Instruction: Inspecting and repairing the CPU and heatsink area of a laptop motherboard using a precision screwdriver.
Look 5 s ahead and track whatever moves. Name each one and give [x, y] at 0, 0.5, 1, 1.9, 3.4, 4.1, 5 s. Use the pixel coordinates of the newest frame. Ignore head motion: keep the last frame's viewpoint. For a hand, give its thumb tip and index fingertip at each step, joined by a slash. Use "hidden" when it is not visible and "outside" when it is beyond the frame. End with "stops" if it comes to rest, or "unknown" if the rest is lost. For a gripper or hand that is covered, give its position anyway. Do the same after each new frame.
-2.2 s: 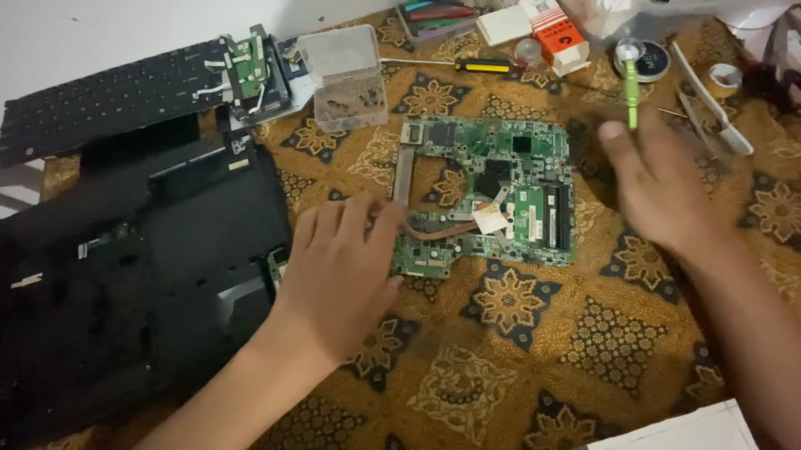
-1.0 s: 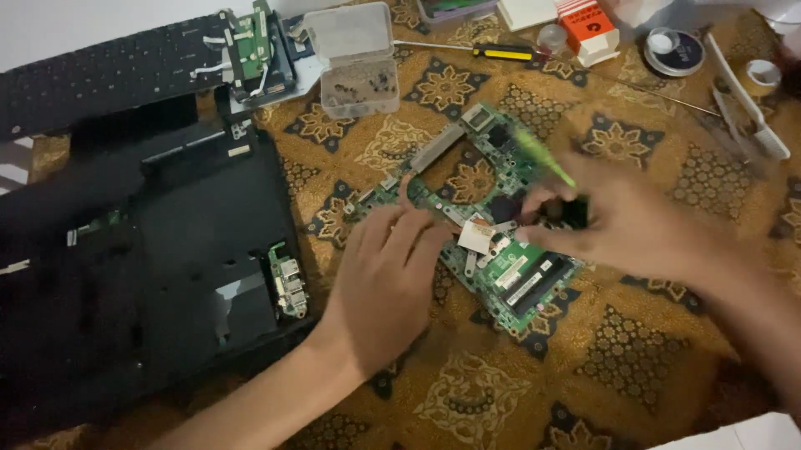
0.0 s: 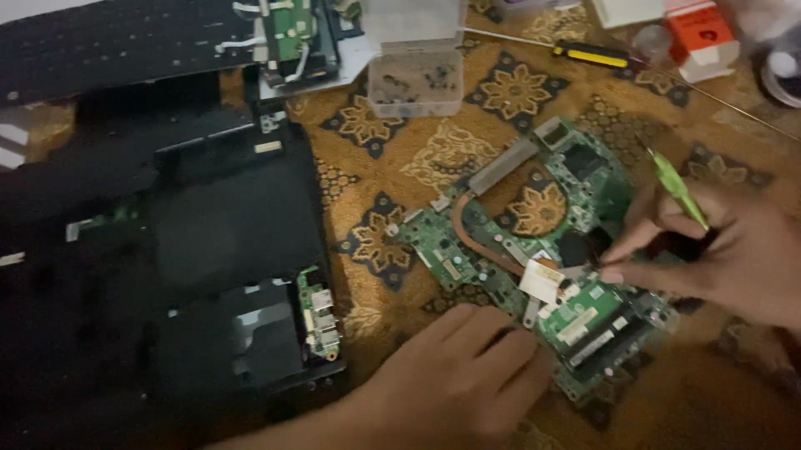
green precision screwdriver: [680, 193] [669, 207] [665, 209] [652, 232] [658, 214] [653, 211] [654, 200]
left hand: [567, 413]/[545, 366] [546, 377]/[542, 363] [549, 381]/[554, 365] [547, 373]/[535, 355] [551, 373]/[535, 355] [543, 357]/[541, 286] [543, 359]/[541, 286]
right hand: [607, 271]/[698, 255] [603, 288]/[611, 265] [603, 285]/[613, 270] [603, 287]/[607, 273] [611, 277]/[672, 282] [612, 282]/[610, 259] [613, 281]/[605, 250]

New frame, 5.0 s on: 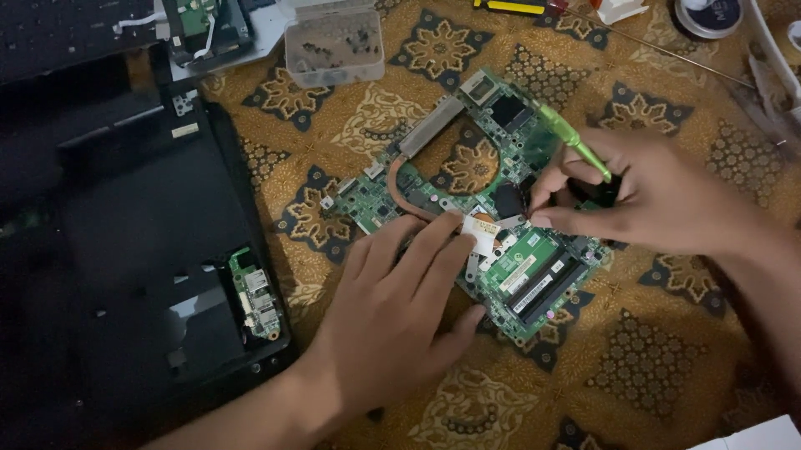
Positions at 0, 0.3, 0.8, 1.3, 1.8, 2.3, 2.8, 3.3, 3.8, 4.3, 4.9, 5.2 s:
green laptop motherboard with copper heatsink: [477, 210] [477, 209] [476, 207] [477, 207] [489, 212] [497, 212] [494, 206] stops
green precision screwdriver: [576, 143] [577, 142] [616, 92] [590, 164] [616, 72] [613, 74] [614, 93] stops
left hand: [482, 310]/[473, 239] [482, 310]/[471, 239] [481, 308]/[474, 239] [482, 308]/[473, 241] [485, 244]/[494, 193] [501, 205]/[513, 168] [509, 224]/[479, 188] [508, 221]/[481, 187] [498, 223]/[482, 186] [503, 232]/[483, 193] [495, 231]/[498, 189] [514, 236]/[514, 210]
right hand: [547, 228]/[538, 198] [551, 225]/[583, 213] [560, 203]/[613, 183] [544, 229]/[567, 213] [631, 88]/[646, 127] [631, 100]/[654, 81] [548, 200]/[551, 197] [556, 211]/[530, 201] [566, 211]/[536, 195] [554, 226]/[538, 222] [552, 235]/[540, 227] [550, 221]/[539, 209]

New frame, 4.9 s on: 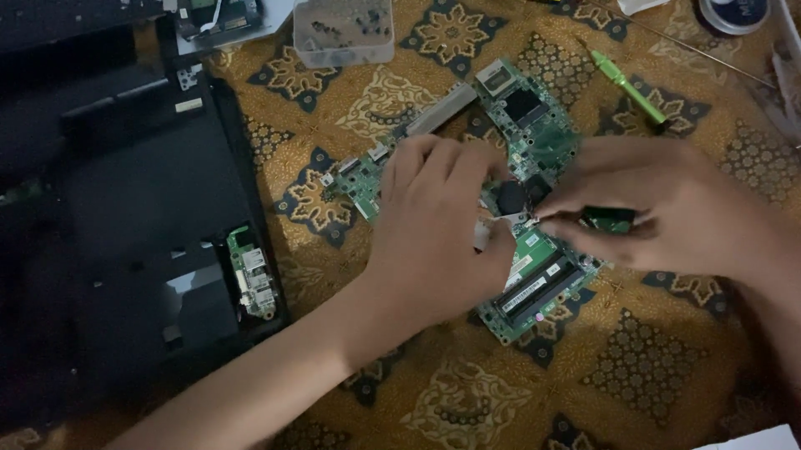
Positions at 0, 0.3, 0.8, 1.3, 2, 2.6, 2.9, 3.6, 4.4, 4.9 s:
left hand: [497, 222]/[503, 179] [516, 227]/[519, 202] [516, 193]/[523, 179] [503, 173]/[508, 156] [484, 184]/[511, 173] [516, 182]/[513, 157] [511, 187]/[519, 168] [514, 184]/[521, 173] [508, 180]/[521, 164] [508, 181]/[519, 172]
right hand: [556, 229]/[544, 221] [554, 215]/[544, 202] [552, 189]/[537, 184] [520, 187]/[515, 174] [538, 149]/[532, 143] [544, 155]/[547, 150] [539, 188]/[540, 173] [549, 211]/[541, 181] [534, 206]/[533, 180] [536, 190]/[530, 175]

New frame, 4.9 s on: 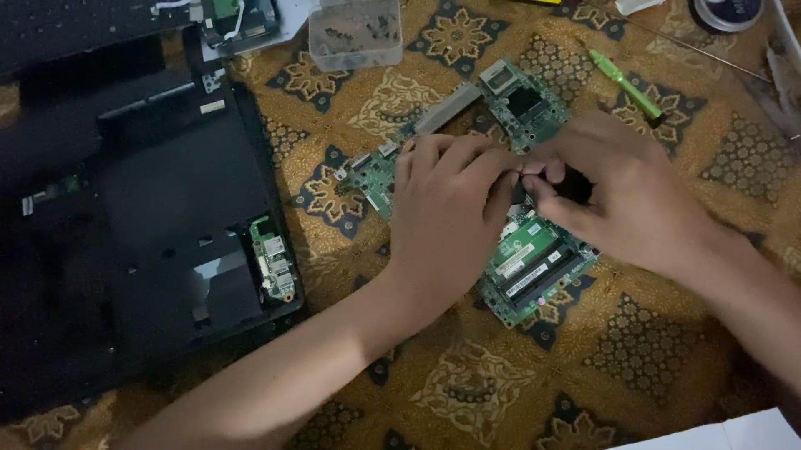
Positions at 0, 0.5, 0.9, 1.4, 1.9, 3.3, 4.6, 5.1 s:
left hand: [508, 173]/[518, 166] [505, 171]/[514, 163] [508, 171]/[513, 162] [511, 174]/[515, 163] [511, 173]/[518, 162] [519, 171]/[519, 165] [510, 166]/[521, 166] [557, 253]/[512, 188]
right hand: [535, 182]/[529, 168] [532, 179]/[548, 174] [531, 197]/[536, 186] [542, 195]/[543, 181] [541, 198]/[539, 181] [543, 173]/[540, 169] [552, 193]/[549, 186] [549, 216]/[531, 205]

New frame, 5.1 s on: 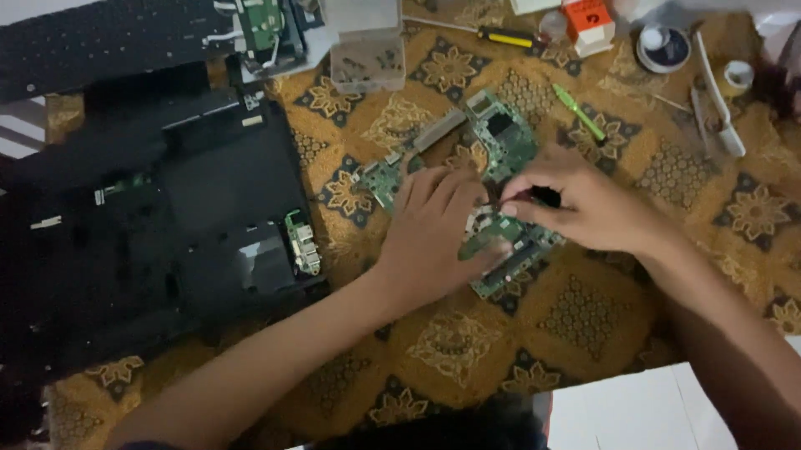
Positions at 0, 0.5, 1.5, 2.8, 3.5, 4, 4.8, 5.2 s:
green laptop motherboard with copper heatsink: [474, 193] [470, 188] [475, 181] [510, 138] [506, 150] [495, 150] [479, 166] [476, 175]
left hand: [510, 245]/[485, 198] [499, 291]/[491, 200] [506, 278]/[476, 166] [495, 259]/[454, 126] [411, 219]/[426, 142] [440, 160]/[442, 148] [458, 184]/[460, 158] [462, 195]/[465, 167]
right hand: [512, 219]/[500, 210] [512, 209]/[503, 200] [514, 200]/[501, 184] [589, 117]/[573, 87] [589, 123]/[571, 104] [578, 117]/[594, 158] [520, 199]/[510, 183] [521, 207]/[511, 188]

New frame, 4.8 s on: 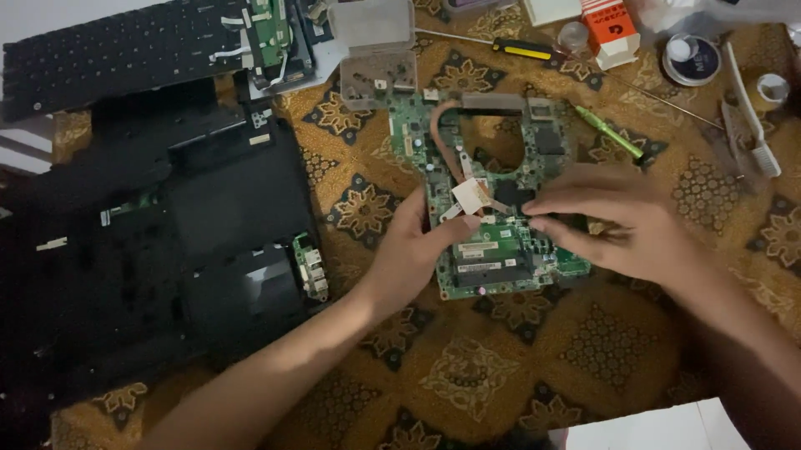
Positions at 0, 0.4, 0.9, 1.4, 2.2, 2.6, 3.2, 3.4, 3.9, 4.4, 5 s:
left hand: [475, 214]/[476, 183] [479, 226]/[481, 192] [478, 224]/[482, 197] [478, 224]/[482, 203] [479, 226]/[484, 206] [471, 255]/[437, 201] [491, 280]/[478, 198] [495, 275]/[482, 194] [495, 272]/[484, 196] stops
right hand: [541, 227]/[530, 210] [541, 235]/[531, 217] [516, 234]/[510, 219] [514, 239]/[509, 223] [519, 248]/[511, 236] [530, 243]/[519, 223] [527, 239]/[515, 218] [528, 233]/[522, 214] [516, 235]/[508, 214] [523, 241]/[516, 222] [531, 232]/[524, 214]

